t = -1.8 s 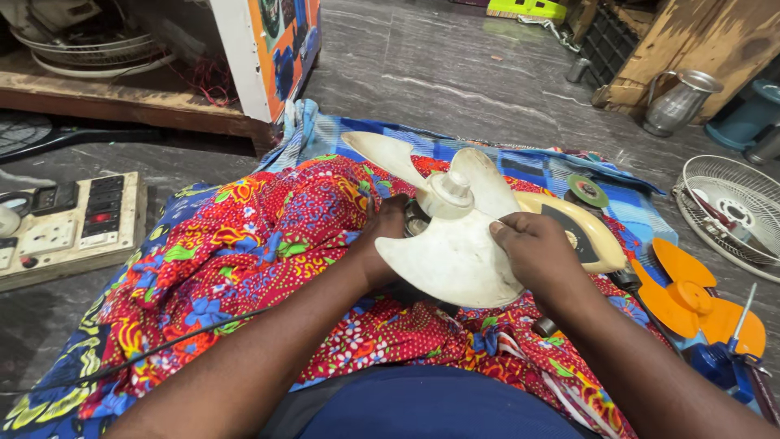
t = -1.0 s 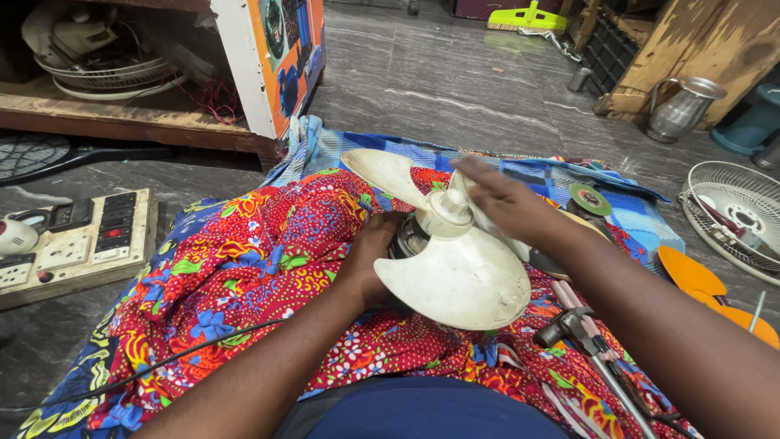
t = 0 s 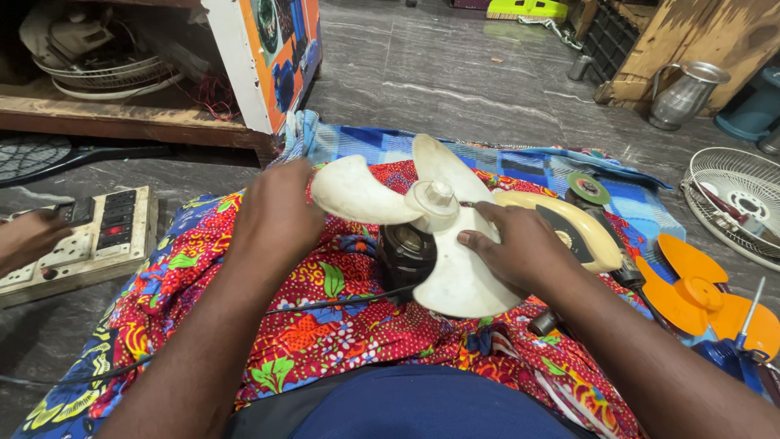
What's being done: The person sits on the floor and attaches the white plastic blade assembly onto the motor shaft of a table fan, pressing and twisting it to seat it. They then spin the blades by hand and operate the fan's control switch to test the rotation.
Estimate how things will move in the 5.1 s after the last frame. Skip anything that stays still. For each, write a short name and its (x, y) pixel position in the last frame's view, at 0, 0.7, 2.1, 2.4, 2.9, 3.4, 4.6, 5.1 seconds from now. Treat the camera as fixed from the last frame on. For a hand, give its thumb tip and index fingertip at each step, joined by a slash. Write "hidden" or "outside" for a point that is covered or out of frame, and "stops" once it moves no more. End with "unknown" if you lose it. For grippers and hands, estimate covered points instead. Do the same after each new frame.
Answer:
table fan body with cream base and black motor: (561, 229) (544, 239) (595, 240) (579, 225) (566, 220) (512, 228) (577, 232) (506, 202)
left hand: (328, 204)/(320, 181) (316, 179)/(358, 176) (394, 273)/(374, 225) (393, 257)/(381, 214) (388, 257)/(380, 215) (393, 259)/(377, 212) (377, 256)/(381, 227) (400, 270)/(393, 218)
right hand: (462, 240)/(478, 210) (515, 182)/(532, 145) (477, 188)/(476, 202) (488, 199)/(499, 162) (460, 194)/(440, 159) (489, 170)/(502, 174) (486, 206)/(492, 152) (490, 208)/(503, 182)

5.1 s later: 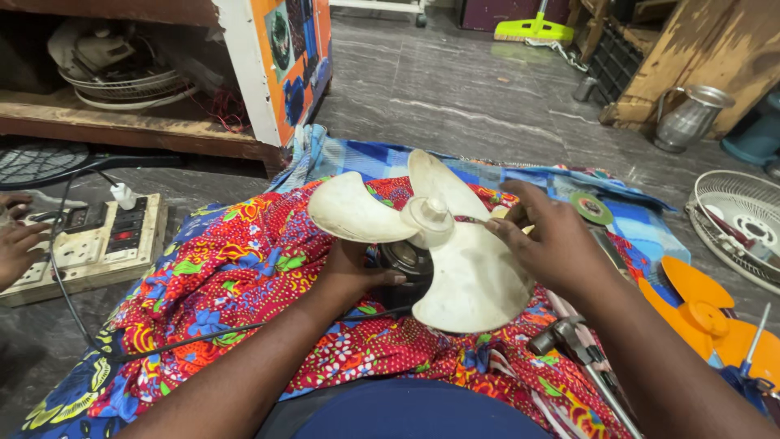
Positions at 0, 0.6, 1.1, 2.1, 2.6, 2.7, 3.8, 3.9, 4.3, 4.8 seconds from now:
white plastic fan blade assembly: (428, 222) (423, 222) (422, 224) (426, 236) (429, 238) (428, 238) (446, 246) stops
table fan body with cream base and black motor: (509, 219) (551, 249) (553, 250) (546, 247) (553, 244) stops
left hand: (402, 284)/(397, 232) (385, 265)/(391, 241) (373, 266)/(381, 244) (389, 279)/(398, 254) (392, 282)/(401, 257) (397, 284)/(407, 260) (394, 284)/(401, 260) stops
right hand: (493, 225)/(506, 200) (447, 317)/(446, 335) (582, 278)/(603, 242) (548, 262)/(580, 276) (555, 275)/(567, 284) (558, 281)/(569, 283) (563, 299)/(573, 309) (565, 299)/(575, 307) (569, 294)/(577, 302) (557, 293)/(567, 302)

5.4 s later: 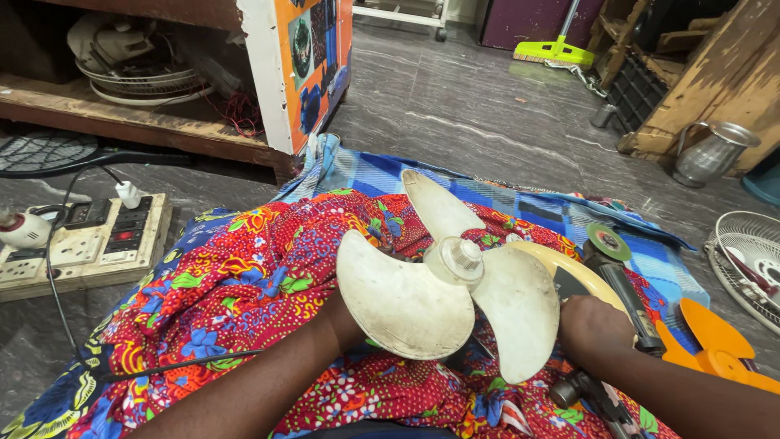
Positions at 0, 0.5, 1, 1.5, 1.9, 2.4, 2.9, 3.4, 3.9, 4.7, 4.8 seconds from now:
white plastic fan blade assembly: (455, 263) (455, 257) (448, 259) (451, 260) (441, 251) (437, 253) (428, 251) (430, 248) (426, 250) stops
claw hammer with steel handle: (602, 409) (602, 409) (602, 409) (602, 409) (602, 409) (602, 409) (602, 409) (602, 409) (602, 409) (569, 382) (602, 410)
left hand: (404, 292)/(410, 272) (403, 290)/(410, 271) (406, 299)/(414, 281) (404, 298)/(414, 282) (358, 271)/(364, 255) (328, 213)/(333, 218) (386, 271)/(387, 249) (381, 287)/(386, 254) (418, 361)/(376, 284) (372, 358)/(374, 277) (370, 355)/(377, 275)
right hand: (567, 322)/(573, 327) (560, 304)/(575, 322) (565, 317)/(575, 319) (559, 323)/(568, 327) (563, 240)/(562, 264) (521, 291)/(530, 282) (451, 333)/(454, 362) (482, 300)/(480, 314) (454, 310)/(453, 329) (568, 354)/(590, 350) (576, 397)/(611, 409)

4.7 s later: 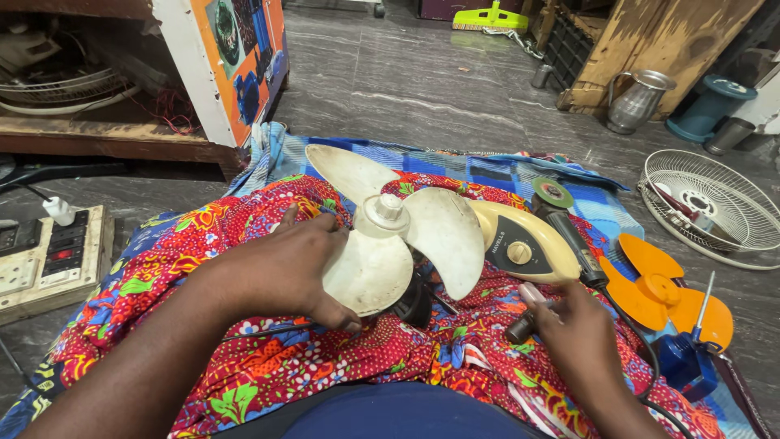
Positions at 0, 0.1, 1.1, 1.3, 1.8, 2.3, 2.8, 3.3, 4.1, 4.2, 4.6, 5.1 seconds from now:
claw hammer with steel handle: (531, 324) (565, 346) (572, 253) (572, 243) (567, 248) (565, 254) (567, 307) (557, 297) (558, 309) (559, 307) (573, 301) (566, 321)
left hand: (347, 333)/(340, 258) (345, 331)/(343, 256) (368, 342)/(343, 242) (364, 341)/(340, 249) (329, 327)/(341, 253) (332, 328)/(340, 249) (328, 329)/(341, 251) (325, 339)/(342, 257) (316, 327)/(343, 248) (313, 318)/(342, 243) (345, 329)/(339, 250) (421, 337)/(358, 275)
right hand: (531, 302)/(551, 295) (544, 340)/(576, 345) (552, 267)/(563, 270) (563, 257)/(576, 256) (552, 260)/(563, 258) (552, 268)/(563, 265) (528, 315)/(522, 290) (516, 311)/(513, 290) (511, 313)/(512, 291) (511, 306)/(514, 284) (525, 292)/(532, 278) (519, 309)/(527, 294)

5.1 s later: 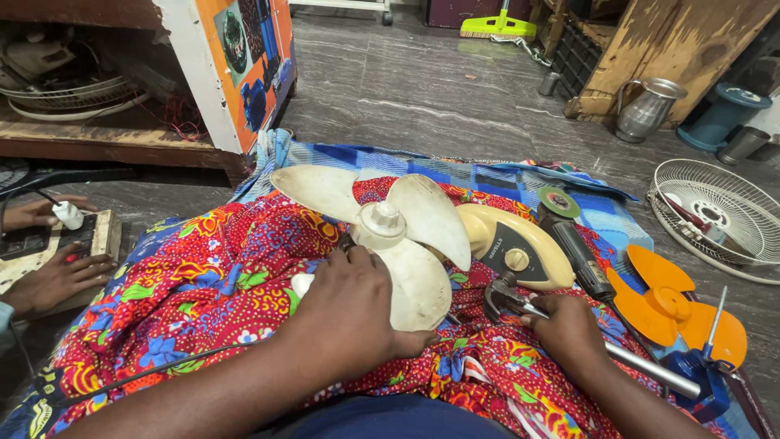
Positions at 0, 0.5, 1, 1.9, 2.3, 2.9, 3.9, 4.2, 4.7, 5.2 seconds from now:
claw hammer with steel handle: (573, 333) (562, 324) (535, 344) (532, 343) (503, 338) stops
left hand: (422, 347)/(361, 282) (382, 360)/(352, 283) (353, 327)/(340, 269) (387, 333)/(350, 257) (385, 337)/(353, 256) (307, 313)/(329, 233) (350, 287)/(336, 220) (354, 280)/(343, 227) stops
right hand: (524, 319)/(533, 304) (513, 314)/(510, 299) (492, 342)/(488, 331) (488, 347)/(487, 342) (494, 291)/(514, 272) (532, 283)/(560, 269) (534, 287)/(565, 274) stops

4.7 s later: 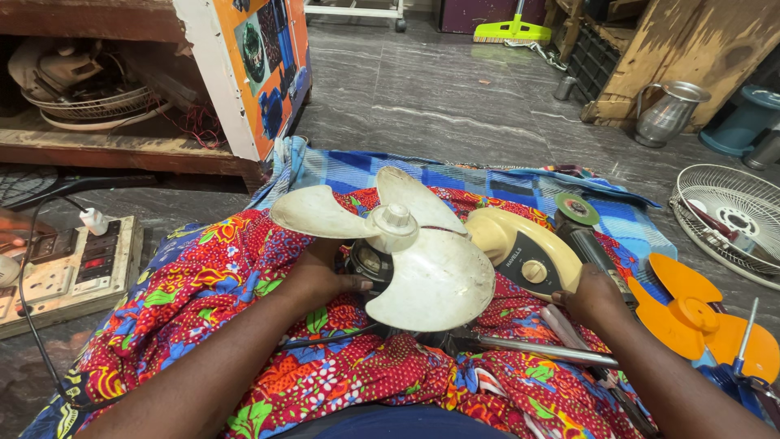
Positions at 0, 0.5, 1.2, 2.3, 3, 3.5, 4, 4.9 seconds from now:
table fan body with cream base and black motor: (524, 255) (524, 255) (524, 254) (523, 255) (523, 254) (497, 226) hidden hidden
right hand: (551, 295)/(583, 283) (552, 293)/(583, 279) (550, 293)/(583, 280) (550, 292)/(581, 281) (549, 293)/(580, 281) (487, 242)/(481, 235) (469, 343)/(472, 366) (575, 235)/(562, 253)

